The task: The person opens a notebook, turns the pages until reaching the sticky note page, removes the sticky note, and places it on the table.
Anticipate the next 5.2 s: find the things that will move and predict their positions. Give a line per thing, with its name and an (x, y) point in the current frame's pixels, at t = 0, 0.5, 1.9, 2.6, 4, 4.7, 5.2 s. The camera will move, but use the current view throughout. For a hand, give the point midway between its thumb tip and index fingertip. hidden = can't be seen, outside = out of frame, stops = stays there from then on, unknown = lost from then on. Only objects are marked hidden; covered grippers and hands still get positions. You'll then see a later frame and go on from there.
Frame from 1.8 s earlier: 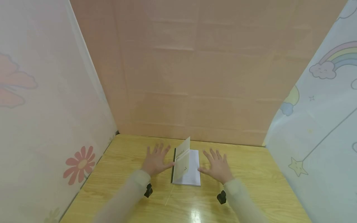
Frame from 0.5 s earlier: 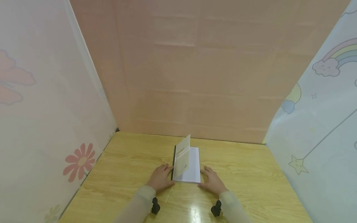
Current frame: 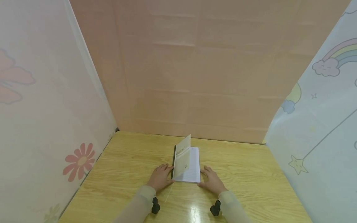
notebook with cream cover: (185, 164) (185, 164) (185, 164) (179, 162) (173, 162) stops
left hand: (176, 177) (183, 170) (182, 164) (161, 164) (149, 176) (148, 174) (163, 155)

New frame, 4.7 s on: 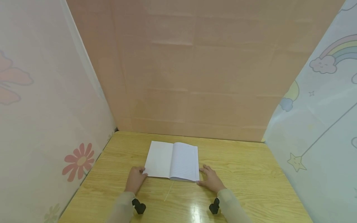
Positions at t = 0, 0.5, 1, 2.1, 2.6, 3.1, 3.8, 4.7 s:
left hand: (147, 174) (162, 155) (186, 159) (192, 180) (191, 178) (190, 178) (190, 169) (185, 166)

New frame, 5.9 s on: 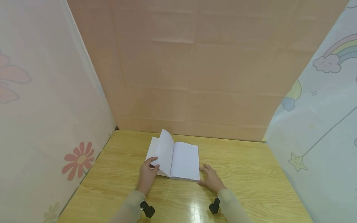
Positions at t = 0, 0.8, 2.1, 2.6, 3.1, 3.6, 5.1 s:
left hand: (160, 164) (153, 169) (153, 174) (152, 171) (175, 154) (193, 171) (188, 168)

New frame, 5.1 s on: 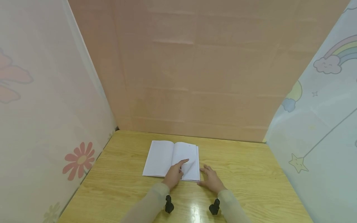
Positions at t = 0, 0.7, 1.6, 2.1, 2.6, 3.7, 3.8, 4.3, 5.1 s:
left hand: (189, 168) (187, 171) (165, 162) (156, 166) (151, 170) (151, 173) (151, 173) (151, 173) (168, 164)

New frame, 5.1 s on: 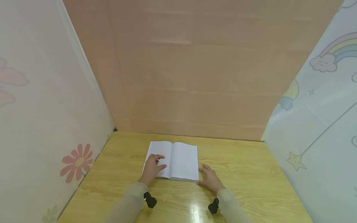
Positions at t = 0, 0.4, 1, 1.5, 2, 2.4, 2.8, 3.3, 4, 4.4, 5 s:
left hand: (167, 164) (185, 168) (190, 179) (190, 179) (190, 172) (188, 173) (187, 173) (183, 168) (168, 164) (162, 165) (152, 169)

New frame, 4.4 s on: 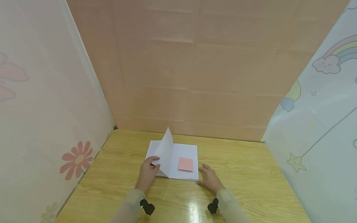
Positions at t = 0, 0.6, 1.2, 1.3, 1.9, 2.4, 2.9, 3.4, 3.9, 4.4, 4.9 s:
left hand: (162, 164) (151, 168) (150, 172) stops

